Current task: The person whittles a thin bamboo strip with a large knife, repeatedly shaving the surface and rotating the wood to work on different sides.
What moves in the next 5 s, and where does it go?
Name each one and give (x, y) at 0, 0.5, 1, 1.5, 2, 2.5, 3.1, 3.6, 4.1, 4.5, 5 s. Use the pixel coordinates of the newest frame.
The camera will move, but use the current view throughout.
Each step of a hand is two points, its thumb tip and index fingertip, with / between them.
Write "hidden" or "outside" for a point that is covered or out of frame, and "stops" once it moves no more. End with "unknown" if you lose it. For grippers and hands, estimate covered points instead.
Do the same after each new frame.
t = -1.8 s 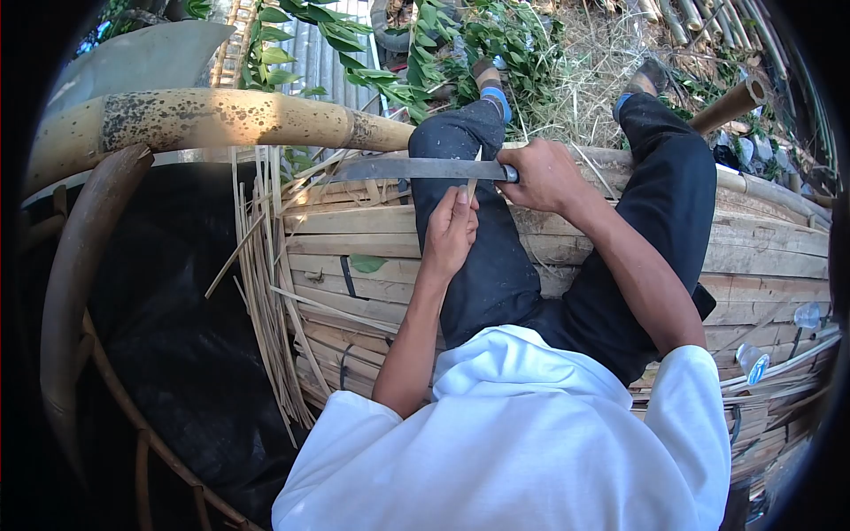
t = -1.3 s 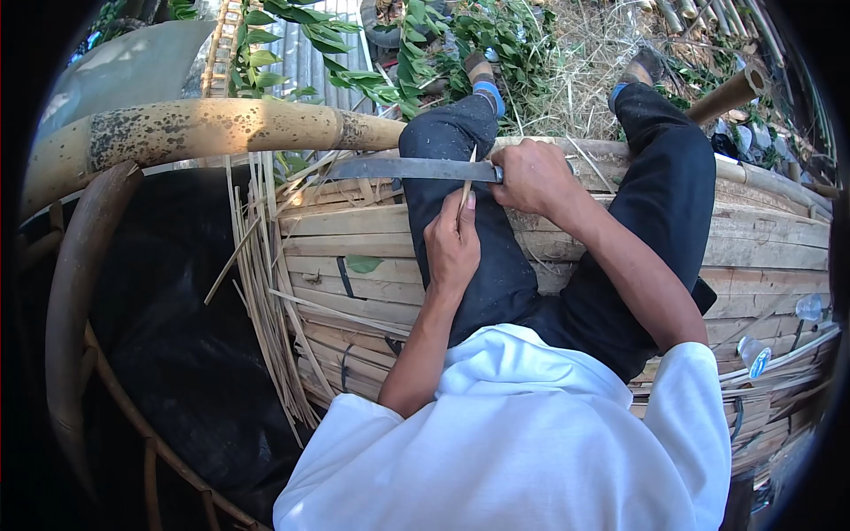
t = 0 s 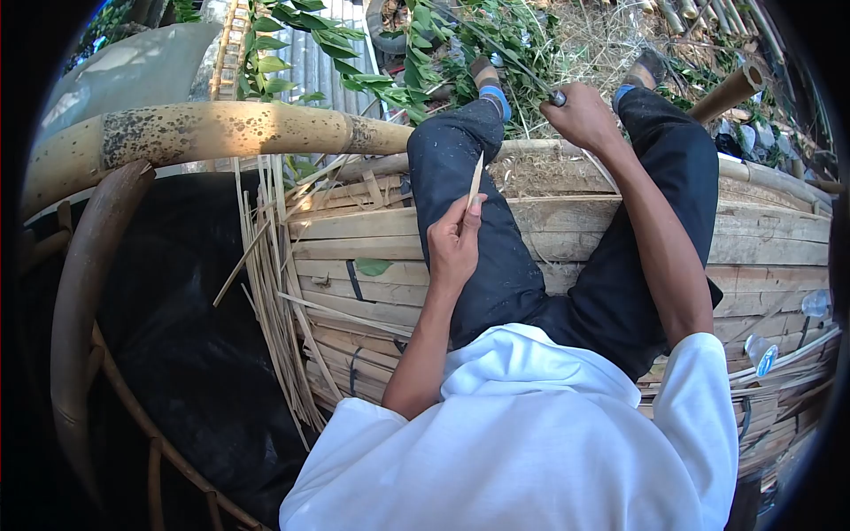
large steel knife: (521, 69) (446, 165) (505, 94) (455, 144) (438, 176) (459, 138) (446, 167) (449, 174) (506, 92) (446, 153) (502, 93)
thin pointed bamboo strip: (473, 191) (473, 195) (490, 207) (476, 194) (477, 197) (472, 187) (470, 192) (477, 190) (471, 193) (468, 186) (479, 197)
left hand: (476, 202)/(476, 196) (467, 194)/(488, 205) (479, 211)/(486, 235) (469, 192)/(488, 209) (483, 196)/(483, 190) (480, 195)/(481, 200) (462, 186)/(478, 205) (475, 186)/(482, 206) (479, 191)/(479, 211) (470, 187)/(477, 191) (479, 199)/(479, 197)
right hand: (545, 102)/(555, 108) (507, 175)/(513, 167) (546, 122)/(555, 121) (510, 169)/(513, 157) (504, 186)/(510, 176) (526, 154)/(537, 150) (507, 176)/(514, 167) (511, 174)/(513, 162) (529, 126)/(532, 124) (507, 165)/(515, 156) (546, 125)/(555, 125)

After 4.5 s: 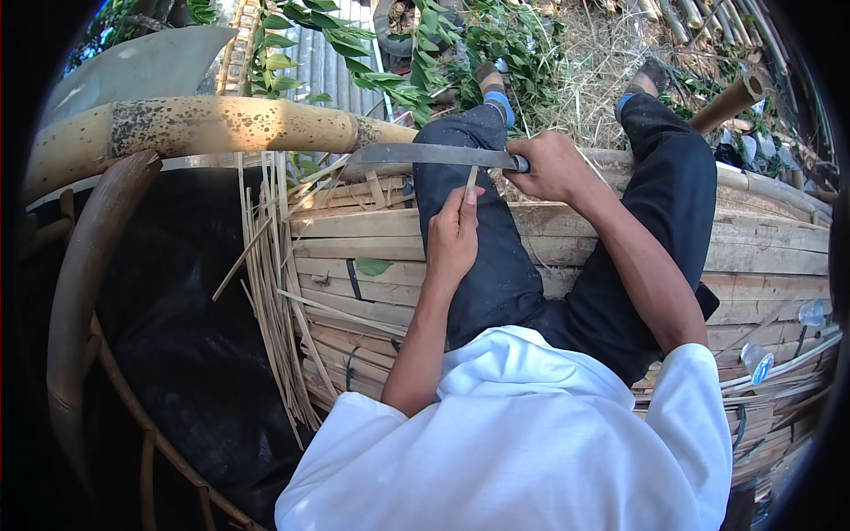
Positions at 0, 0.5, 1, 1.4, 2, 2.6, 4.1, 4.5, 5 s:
large steel knife: (449, 155) (506, 98) (438, 184) (511, 97) (444, 205) (443, 175) (498, 104) (485, 99) (484, 109)
thin pointed bamboo strip: (470, 189) (480, 200) (470, 197) (479, 205) (477, 180) (466, 196) (480, 194) (478, 188) (476, 186)
left hand: (472, 190)/(478, 194) (480, 201)/(480, 200) (467, 196)/(478, 207) (465, 205)/(474, 222) (468, 192)/(478, 211) (460, 186)/(474, 204) (482, 201)/(479, 204) (478, 193)/(480, 197) (475, 191)/(479, 196)
right hand: (509, 168)/(516, 160) (548, 130)/(557, 131) (503, 188)/(506, 178) (547, 123)/(557, 124) (505, 196)/(507, 182) (503, 184)/(511, 176) (542, 143)/(552, 141) (508, 149)/(508, 142) (507, 161)/(480, 127)

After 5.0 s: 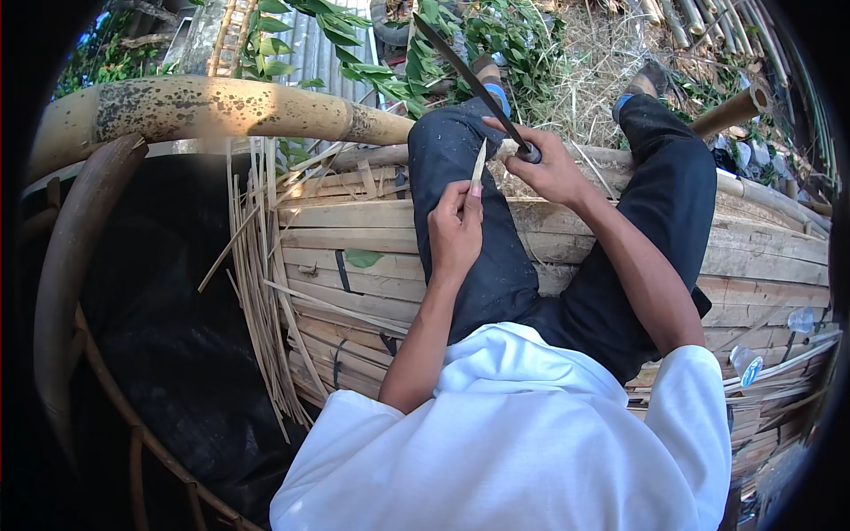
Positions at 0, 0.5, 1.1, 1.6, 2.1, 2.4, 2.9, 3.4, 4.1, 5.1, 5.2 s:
large steel knife: (489, 101) (497, 95) (459, 134) (444, 151) (466, 127) (441, 161) (521, 70) (439, 175) (459, 159) (450, 193) (450, 196)
thin pointed bamboo strip: (475, 179) (477, 180) (476, 180) (481, 179) (475, 180) (477, 183) (471, 181) (474, 185) (475, 188) (473, 204) (473, 207)
left hand: (475, 184)/(478, 190) (476, 184)/(480, 190) (479, 183)/(478, 180) (482, 187)/(478, 168) (476, 188)/(477, 177) (478, 191)/(474, 176) (470, 190)/(478, 178) (474, 186)/(483, 184) (469, 188)/(481, 209) (471, 188)/(474, 217) (470, 190)/(476, 219)
right hand: (510, 155)/(484, 119) (509, 159)/(485, 129) (508, 163)/(512, 154) (515, 168)/(524, 163) (519, 154)/(524, 147) (508, 172)/(514, 168) (551, 111)/(560, 115) (506, 180)/(507, 169) (517, 169)/(524, 160) (510, 183)/(512, 169) (514, 179)/(514, 165)

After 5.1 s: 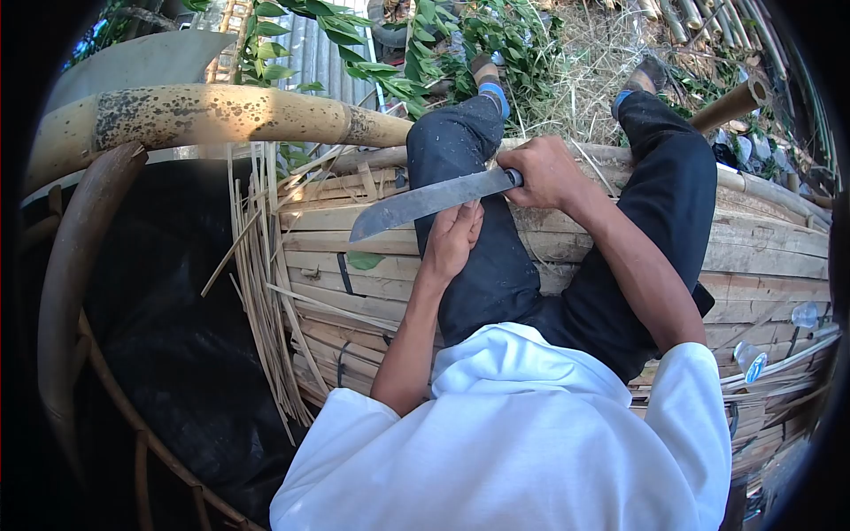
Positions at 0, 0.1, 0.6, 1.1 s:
large steel knife: (449, 194) (450, 197) (507, 102) (449, 179)
thin pointed bamboo strip: (471, 204) (472, 207) (478, 188) (478, 190)
left hand: (469, 189)/(474, 218) (469, 190)/(475, 220) (471, 186)/(480, 209) (481, 189)/(485, 184)
right hand: (509, 183)/(511, 169) (513, 178)/(513, 165) (523, 137)/(527, 135) (512, 181)/(515, 170)

